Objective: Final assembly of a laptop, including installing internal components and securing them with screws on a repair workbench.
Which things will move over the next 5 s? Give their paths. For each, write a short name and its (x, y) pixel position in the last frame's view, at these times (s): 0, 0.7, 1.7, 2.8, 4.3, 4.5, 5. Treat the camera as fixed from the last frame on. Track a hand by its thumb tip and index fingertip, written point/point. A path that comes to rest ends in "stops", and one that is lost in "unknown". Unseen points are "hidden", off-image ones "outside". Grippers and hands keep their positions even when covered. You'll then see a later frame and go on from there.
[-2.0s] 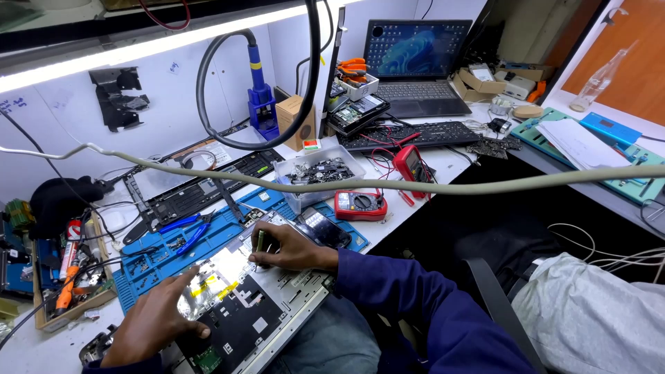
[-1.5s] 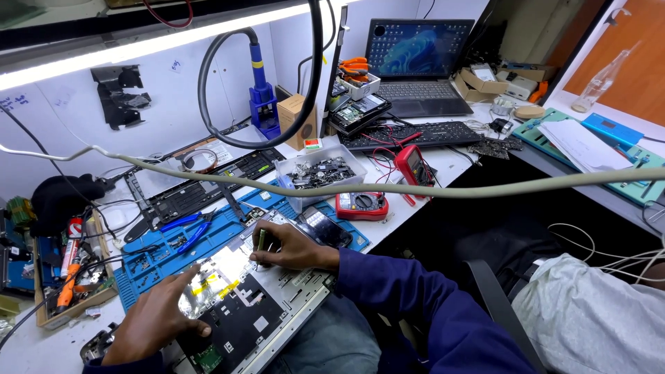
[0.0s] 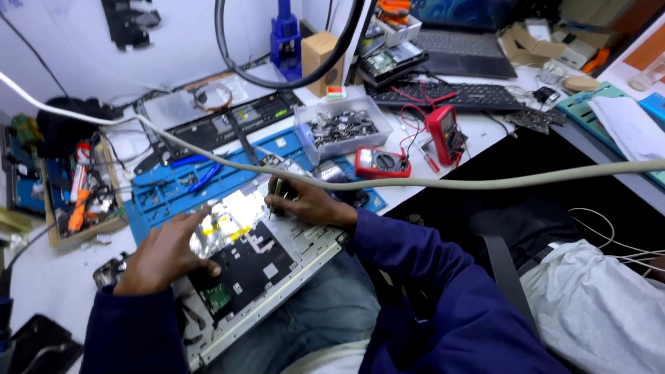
green precision screwdriver: (277, 190) (350, 200) hidden hidden (332, 194) (335, 196) (334, 204)
left hand: (219, 276)/(208, 206) (214, 279)/(203, 209) (222, 276)/(209, 211) (215, 279)/(209, 211) (217, 278)/(195, 244) stops
right hand: (264, 201)/(267, 196) (350, 205)/(348, 207) (350, 204)/(351, 212) (309, 270)/(309, 273) (319, 208)/(314, 175) (324, 213)/(317, 176) (329, 229)/(311, 182)

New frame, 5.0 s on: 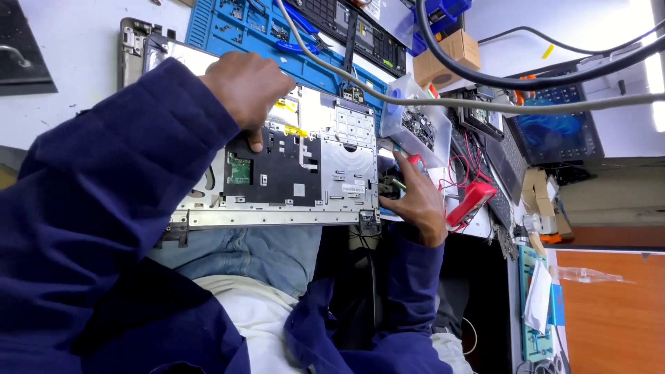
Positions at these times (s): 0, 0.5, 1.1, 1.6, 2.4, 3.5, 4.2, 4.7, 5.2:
green precision screwdriver: (398, 185) (395, 162) (398, 158) (413, 162) (355, 130) (348, 123) (345, 126) (349, 164) (368, 171)
left hand: (261, 152)/(264, 104) (265, 126)/(268, 99) (263, 143)/(263, 102) (258, 148)/(269, 99) (258, 155)/(277, 91) (259, 157)/(272, 94) (255, 154)/(272, 96) (256, 155)/(268, 97) (257, 155)/(265, 98)
right hand: (375, 199)/(395, 150) (371, 169)/(392, 137) (376, 167)/(389, 138) (396, 162)/(394, 144) (347, 129)/(344, 126) (345, 122)/(363, 84) (335, 127)/(343, 106) (346, 166)/(359, 167) (368, 176)/(378, 175)

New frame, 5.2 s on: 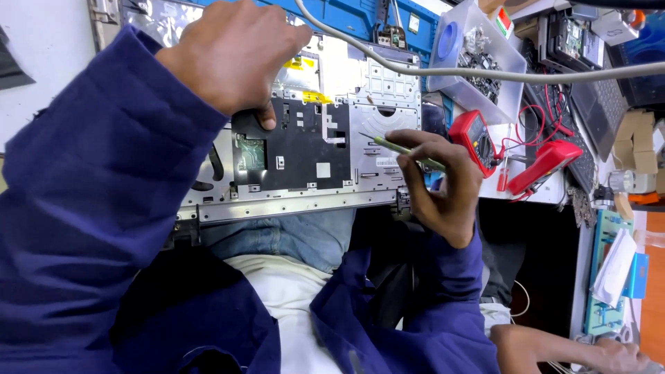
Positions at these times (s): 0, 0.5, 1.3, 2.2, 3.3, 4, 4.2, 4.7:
green precision screwdriver: (403, 151) (398, 156) (421, 144) (401, 142) (402, 143) (391, 140) stops
left hand: (270, 127)/(274, 53) (258, 113)/(269, 59) (261, 106)/(268, 59) (259, 127)/(273, 52) (256, 128)/(265, 63) stops
right hand: (402, 156)/(416, 156) (410, 160)/(410, 162) (411, 145)/(435, 127) (399, 143)/(416, 140) (393, 143)/(412, 135) (387, 140)/(415, 104) (387, 141)/(412, 106) (386, 141)/(403, 111)

